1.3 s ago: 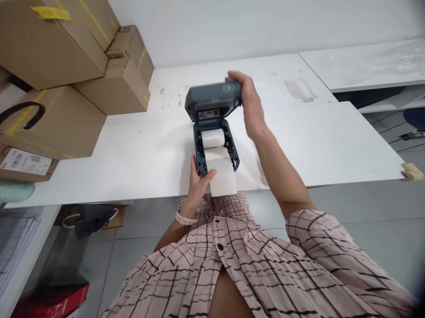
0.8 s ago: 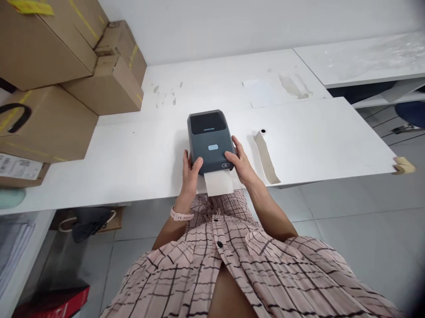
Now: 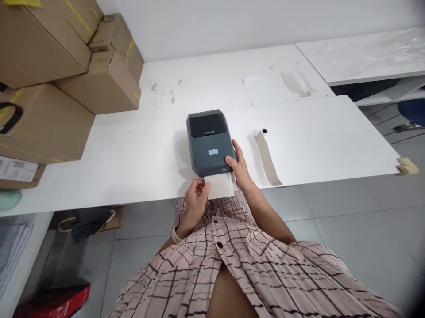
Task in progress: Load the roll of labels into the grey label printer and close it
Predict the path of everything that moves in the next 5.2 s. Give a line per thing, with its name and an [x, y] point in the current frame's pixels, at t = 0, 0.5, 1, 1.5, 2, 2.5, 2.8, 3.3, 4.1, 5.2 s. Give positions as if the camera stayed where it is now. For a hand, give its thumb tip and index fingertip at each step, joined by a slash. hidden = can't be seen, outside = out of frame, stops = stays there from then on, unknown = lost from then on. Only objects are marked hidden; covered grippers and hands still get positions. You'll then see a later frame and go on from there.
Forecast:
grey label printer with hinged lid: [210, 143] [210, 142] [211, 145] [211, 144] [208, 122] [206, 116] stops
wide white label roll: [208, 138] [208, 138] [208, 138] [208, 138] [208, 138] [208, 138] [207, 138] [246, 113] [239, 124] [239, 124]
small narrow paper roll with black core: [262, 134] [262, 134] [262, 134] [262, 134] [262, 134] [262, 134] [262, 134] [262, 134] [262, 135] [207, 143]
left hand: [210, 180]/[207, 181] [214, 184]/[213, 192] [193, 166]/[189, 151] [189, 164]/[187, 150] [191, 131]/[179, 116] [197, 145]/[186, 126] [196, 146]/[182, 125] [196, 146]/[183, 126] [195, 147]/[184, 127] [200, 142]/[189, 127]
right hand: [226, 156]/[232, 138] [220, 161]/[229, 136] [231, 158]/[233, 141] [242, 157]/[236, 143] [228, 95]/[233, 68] [204, 100]/[202, 69] [208, 149]/[196, 130] [248, 127]/[237, 104] [262, 140]/[256, 134] [215, 165]/[205, 160]

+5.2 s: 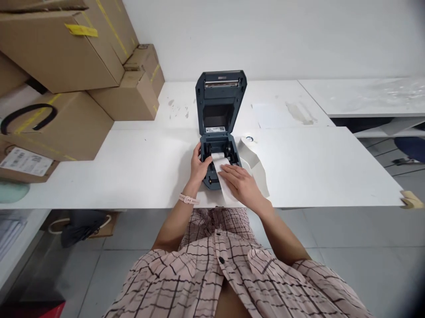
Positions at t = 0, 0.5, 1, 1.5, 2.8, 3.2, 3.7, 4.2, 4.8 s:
grey label printer with hinged lid: [218, 133] [219, 132] [219, 132] [220, 133] [221, 157] [222, 158] [223, 157] [224, 144] [219, 133]
left hand: [211, 156]/[202, 141] [210, 156]/[202, 141] [212, 155]/[202, 142] [222, 177]/[203, 157] [209, 185]/[202, 177] [229, 192]/[224, 201] [202, 178]/[200, 167] [202, 138]/[197, 119] [214, 157]/[203, 139]
right hand: [224, 178]/[215, 173] [220, 182]/[212, 176] [219, 183]/[214, 178] [252, 112]/[249, 98] [236, 169]/[241, 153] [237, 170]/[243, 153] [227, 176]/[226, 162] [262, 123]/[256, 97] [237, 81]/[242, 56]

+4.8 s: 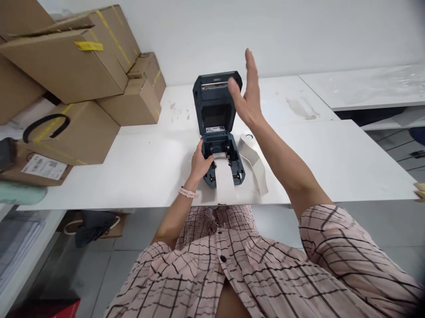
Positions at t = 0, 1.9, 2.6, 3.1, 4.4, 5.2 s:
grey label printer with hinged lid: [218, 133] [219, 133] [220, 130] [219, 132] [221, 134] [222, 156]
wide white label roll: [248, 141] [248, 141] [220, 151] stops
left hand: [215, 156]/[203, 139] [206, 158]/[199, 141] [206, 157]/[198, 141] [206, 155]/[201, 142] [222, 177]/[198, 159] [213, 170]/[198, 159]
right hand: [231, 81]/[236, 58] [250, 149]/[244, 134] [218, 162]/[210, 149] [217, 179]/[213, 164] [252, 81]/[231, 83] [236, 170]/[243, 156]

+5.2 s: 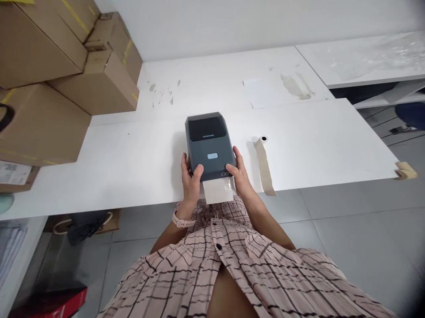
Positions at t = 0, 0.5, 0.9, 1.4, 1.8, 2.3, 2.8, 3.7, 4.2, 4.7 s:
grey label printer with hinged lid: [210, 147] [209, 148] [209, 150] [209, 150] [210, 148] [205, 127] [203, 123] stops
wide white label roll: [207, 141] [207, 141] [207, 141] [207, 141] [207, 141] [207, 141] [207, 141] [241, 114] [237, 121] [238, 123]
left hand: [200, 164]/[184, 151] [203, 184]/[201, 185] [215, 193]/[213, 203] [192, 170]/[185, 154] [191, 172]/[185, 154] [189, 125]/[175, 105] [194, 149]/[186, 135] [191, 150]/[194, 146] stops
right hand: [226, 163]/[233, 145] [226, 163]/[232, 143] [221, 168]/[226, 143] [232, 163]/[234, 146] [245, 160]/[235, 148] [231, 93]/[232, 64] [203, 82]/[214, 37] [242, 125]/[231, 100] [238, 128]/[232, 105] [261, 145]/[257, 142]

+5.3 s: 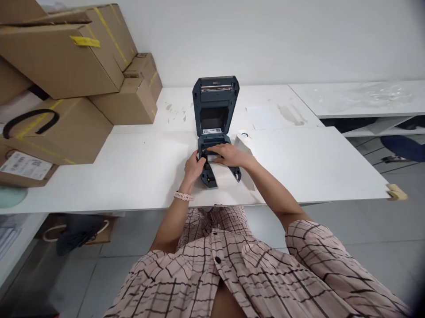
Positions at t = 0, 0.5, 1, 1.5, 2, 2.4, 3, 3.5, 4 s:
grey label printer with hinged lid: [216, 133] [216, 133] [216, 134] [216, 133] [216, 133] [217, 132] [221, 157] stops
left hand: [203, 159]/[203, 152] [207, 157]/[202, 146] [208, 157]/[202, 146] [210, 157]/[201, 146] [211, 157]/[202, 148] [220, 182]/[202, 164] [211, 165]/[193, 155] [211, 176]/[198, 166] [231, 195]/[225, 206]
right hand: [216, 160]/[207, 153] [225, 188]/[215, 177] [226, 184]/[215, 180] [229, 184]/[223, 183] [237, 209]/[225, 185] [236, 69]/[227, 66] [232, 164]/[234, 151] [232, 164]/[236, 149] [232, 166]/[231, 152]

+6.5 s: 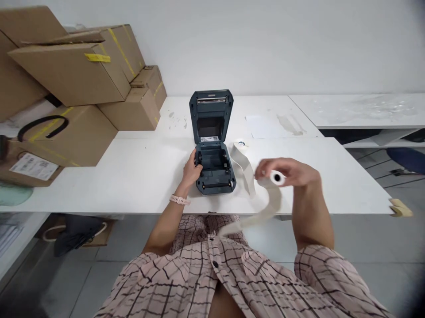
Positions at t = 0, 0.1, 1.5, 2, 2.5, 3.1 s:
wide white label roll: [240, 148] [240, 148] [242, 139] [213, 160] stops
small narrow paper roll with black core: [272, 178] [294, 182] [257, 160] stops
right hand: [275, 188]/[262, 180] [292, 189]/[283, 180] [240, 145]/[238, 135] [213, 170]/[206, 157] [211, 178]/[204, 169] [209, 193]/[207, 180]

